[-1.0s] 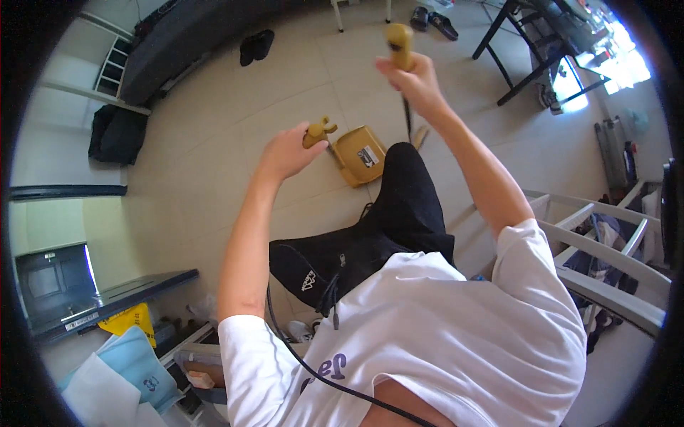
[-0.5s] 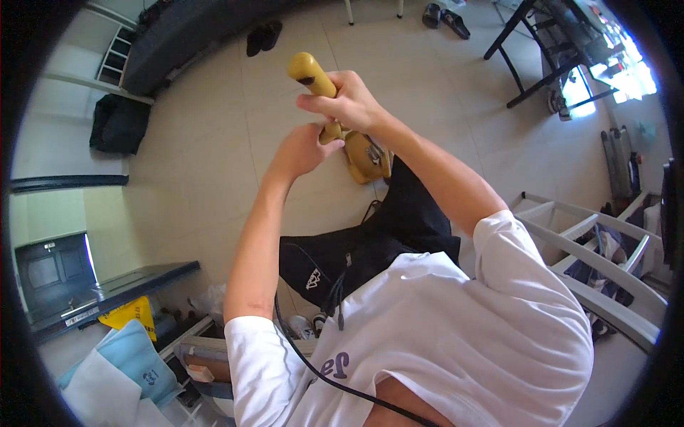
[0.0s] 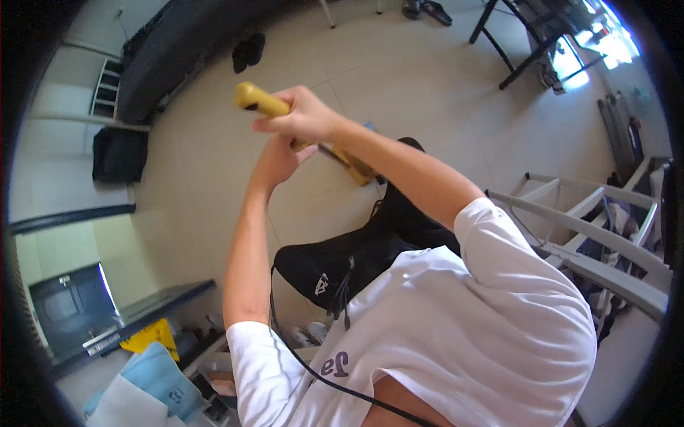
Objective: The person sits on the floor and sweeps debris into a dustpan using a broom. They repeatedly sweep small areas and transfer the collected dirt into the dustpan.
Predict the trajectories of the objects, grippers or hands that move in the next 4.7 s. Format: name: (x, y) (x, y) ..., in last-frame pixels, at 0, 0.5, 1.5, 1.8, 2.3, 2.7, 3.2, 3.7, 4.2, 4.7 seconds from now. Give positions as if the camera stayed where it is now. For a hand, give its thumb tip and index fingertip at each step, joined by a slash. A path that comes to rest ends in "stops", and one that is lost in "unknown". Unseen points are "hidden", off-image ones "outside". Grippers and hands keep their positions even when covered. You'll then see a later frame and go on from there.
broom with yellow grip: (316, 145) (393, 82) (541, 172) (542, 150) (558, 164) (557, 164) (539, 167) stops
yellow long-handled dustpan: (360, 167) (398, 117) (466, 178) (475, 165) (491, 166) (487, 161) stops
left hand: (312, 149)/(306, 132) (363, 76)/(358, 72) (331, 188)/(333, 184) (317, 200)/(318, 197) (322, 209)/(323, 207) (323, 213)/(324, 211) (311, 255)/(309, 247) (326, 267)/(319, 262) (323, 263)/(319, 258) (317, 275)/(314, 268)
right hand: (261, 131)/(271, 126) (335, 44)/(345, 43) (562, 173)/(561, 166) (568, 148)/(567, 141) (589, 168)/(588, 160) (588, 172)/(591, 164) (530, 157)/(542, 146) (409, 172)/(410, 150) (413, 173)/(418, 151) (407, 173)/(414, 146)

